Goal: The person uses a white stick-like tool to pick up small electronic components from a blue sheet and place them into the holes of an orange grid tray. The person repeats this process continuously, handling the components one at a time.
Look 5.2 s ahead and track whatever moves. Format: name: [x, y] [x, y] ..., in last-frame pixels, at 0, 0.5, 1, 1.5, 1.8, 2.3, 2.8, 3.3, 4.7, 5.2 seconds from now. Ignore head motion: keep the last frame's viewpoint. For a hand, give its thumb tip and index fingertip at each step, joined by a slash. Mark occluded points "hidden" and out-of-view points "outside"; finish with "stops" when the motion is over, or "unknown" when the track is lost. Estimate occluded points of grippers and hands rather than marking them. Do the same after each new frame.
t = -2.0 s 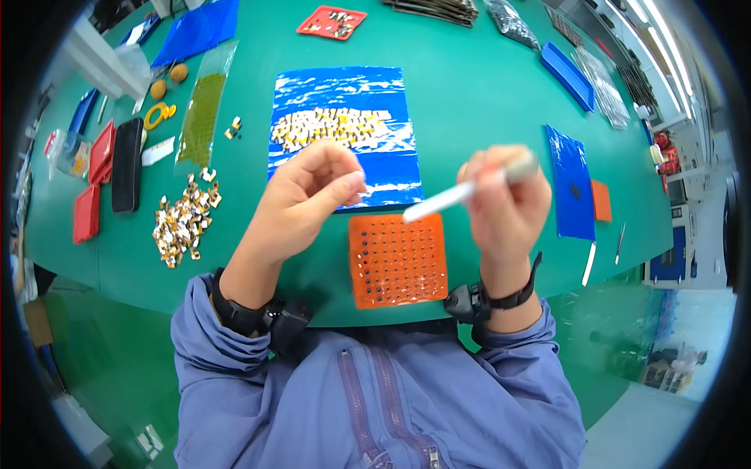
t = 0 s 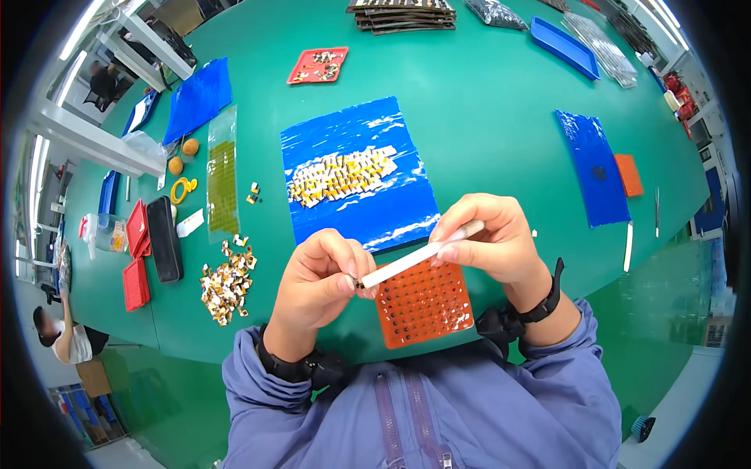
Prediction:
white stick tool: [422, 254] [420, 253] [420, 257] [420, 255] [418, 262] [417, 262] [429, 251] [416, 317] [479, 166] [473, 172]
small electronic component: [358, 284] [360, 282] [359, 283] [361, 279] [363, 284] [362, 285] [361, 254] [378, 246] hidden hidden
left hand: [345, 278]/[342, 271] [352, 277]/[347, 273] [351, 277]/[346, 273] [353, 276]/[349, 272] [354, 281]/[349, 277] [355, 281]/[350, 277] [350, 247]/[343, 247] [370, 242]/[368, 239] [312, 210]/[305, 197] [372, 182]/[364, 173]
right hand: [443, 251]/[441, 237] [441, 244]/[435, 235] [436, 254]/[435, 241] [436, 251]/[437, 246] [434, 257]/[433, 245] [437, 255]/[435, 252] [442, 256]/[450, 247] [399, 329]/[410, 313] [482, 139]/[479, 155] [476, 146]/[474, 158]

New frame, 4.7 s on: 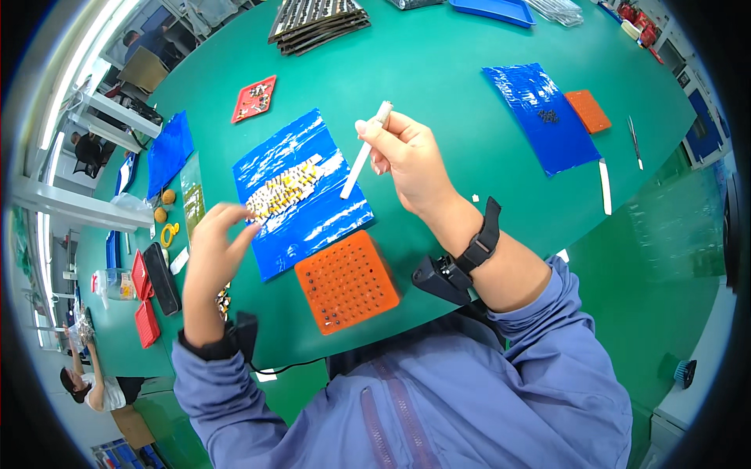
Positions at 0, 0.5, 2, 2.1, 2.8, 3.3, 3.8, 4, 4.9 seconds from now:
white stick tool: [366, 150] [357, 158] [316, 246] [317, 247] [315, 257] [313, 256] [323, 254] [328, 301] [378, 145]
small electronic component: hidden [304, 188] [265, 283] [266, 282] [267, 284] [272, 282] [266, 241] [283, 241] [203, 243]
left hand: [253, 230]/[246, 221] [306, 193]/[297, 187] [256, 281]/[257, 277] [259, 281]/[258, 276] [262, 284]/[262, 279] [264, 282]/[263, 276] [261, 243]/[260, 243] [275, 238]/[276, 238] [195, 248]/[196, 242]
right hand: [359, 124]/[364, 140] [350, 133]/[356, 144] [332, 241]/[327, 227] [333, 240]/[329, 229] [332, 250]/[328, 240] [329, 245]/[326, 238] [330, 270]/[325, 253] [316, 324]/[320, 296] [382, 117]/[376, 124]

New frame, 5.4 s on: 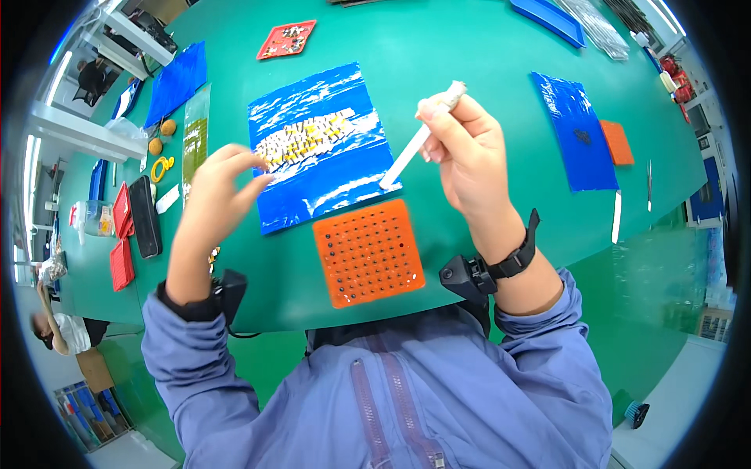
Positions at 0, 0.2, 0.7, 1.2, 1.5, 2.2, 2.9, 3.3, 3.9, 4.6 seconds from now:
white stick tool: [421, 136] [417, 131] [420, 141] [370, 185] [356, 205] [358, 213] [354, 220] [355, 219] [390, 226] [356, 311]
small electronic component: hidden [321, 143] [321, 145] [274, 211] [285, 236] [295, 242] [296, 247] [292, 246] [303, 209] [341, 201]
left hand: [265, 179]/[260, 168] [323, 149]/[310, 143] [319, 153]/[310, 154] [262, 210]/[268, 207] [273, 232]/[275, 225] [288, 243]/[284, 232] [288, 248]/[283, 236] [286, 248]/[282, 236] [296, 206]/[291, 201] [336, 206]/[334, 199]
right hand: [427, 109]/[423, 113] [421, 106]/[419, 114] [421, 120]/[423, 127] [392, 188]/[390, 172] [378, 208]/[376, 190] [379, 205]/[377, 195] [378, 212]/[377, 200] [375, 212]/[372, 202] [380, 242]/[391, 223] [337, 333]/[350, 302]

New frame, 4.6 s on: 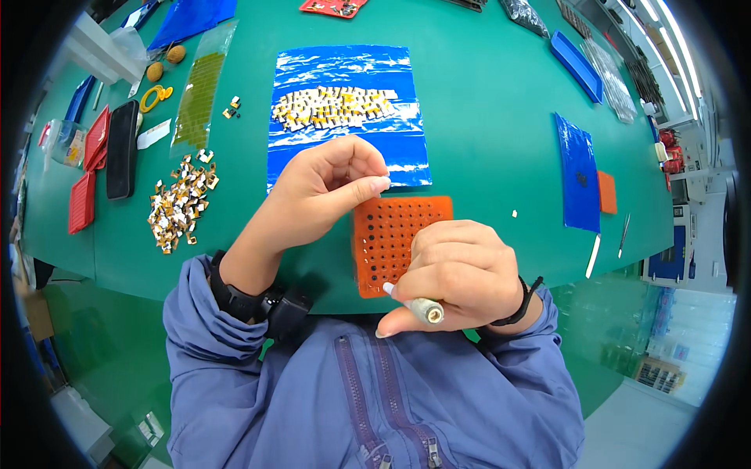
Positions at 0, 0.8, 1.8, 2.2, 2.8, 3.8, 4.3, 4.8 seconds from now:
white stick tool: [413, 304] [483, 149] [487, 150] [439, 181] [424, 194] [416, 206] [414, 207] [461, 201]
small electronic component: hidden hidden [359, 143] [354, 193] [350, 211] [351, 220] [351, 220] [342, 167]
left hand: [380, 185]/[379, 178] [213, 171]/[209, 162] [354, 150]/[349, 139] [338, 185]/[333, 179] [347, 210]/[338, 199] [347, 220]/[335, 208] [346, 217]/[338, 208] [337, 159]/[331, 157]
right hand: [385, 327]/[408, 294] [489, 135]/[493, 137] [489, 148]/[489, 143] [458, 190]/[456, 173] [447, 195]/[441, 185] [438, 206]/[440, 195] [439, 205]/[438, 197] [451, 218]/[464, 203]

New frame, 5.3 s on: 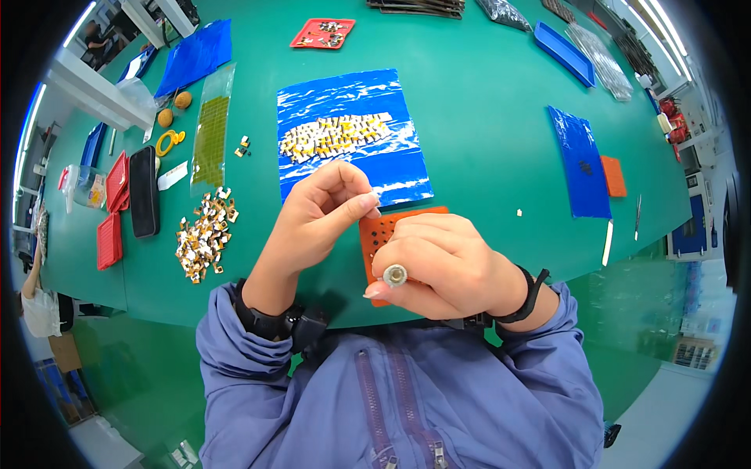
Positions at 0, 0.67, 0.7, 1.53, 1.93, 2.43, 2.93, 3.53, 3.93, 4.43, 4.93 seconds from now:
white stick tool: [394, 276] [482, 128] [480, 129] [463, 146] [472, 150] [421, 202] [409, 213] [413, 219] [410, 221] [399, 222] [446, 150]
small electronic component: [377, 197] [300, 184] [281, 190] hidden hidden hidden hidden hidden hidden hidden hidden
small electronic component: hidden hidden hidden [345, 143] [362, 149] [341, 226] [348, 234] [337, 245] [337, 246] [331, 236] [244, 188]
left hand: [371, 199]/[368, 197] [299, 189]/[294, 185] [278, 193]/[273, 190] [346, 149]/[335, 141] [360, 157]/[351, 151] [333, 219]/[327, 210] [345, 229]/[335, 223] [340, 238]/[326, 231] [340, 239]/[327, 232] [337, 225]/[323, 222] [241, 194]/[237, 190]
right hand: [375, 292]/[393, 273] [502, 107]/[496, 115] [498, 107]/[492, 116] [473, 122]/[471, 132] [483, 131]/[481, 139] [444, 206]/[437, 190] [435, 207]/[430, 200] [425, 222]/[426, 214] [429, 220]/[426, 215] [426, 219]/[421, 214] [458, 152]/[451, 148]

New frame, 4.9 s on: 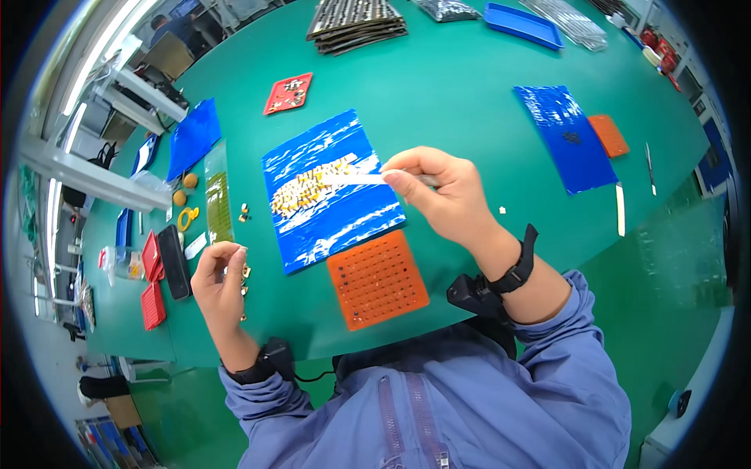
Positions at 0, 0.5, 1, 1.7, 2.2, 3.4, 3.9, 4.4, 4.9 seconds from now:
white stick tool: [378, 179] [388, 164] [394, 167] [364, 274] [357, 310] [358, 249] [358, 257] stops
small electronic component: hidden hidden [318, 194] [328, 235] [330, 238] [304, 281] stops
left hand: [240, 255]/[237, 253] [309, 219]/[301, 208] [320, 198]/[311, 196] [322, 234]/[323, 233] [325, 240]/[327, 236] [295, 280]/[293, 275] [304, 282]/[298, 276] stops
right hand: [387, 179]/[386, 176] [397, 168]/[400, 160] [398, 174]/[399, 167] [345, 295]/[355, 274] [348, 331]/[347, 307] [379, 244]/[370, 234] [378, 249]/[375, 242] [376, 257]/[372, 244] [372, 251]/[372, 242]

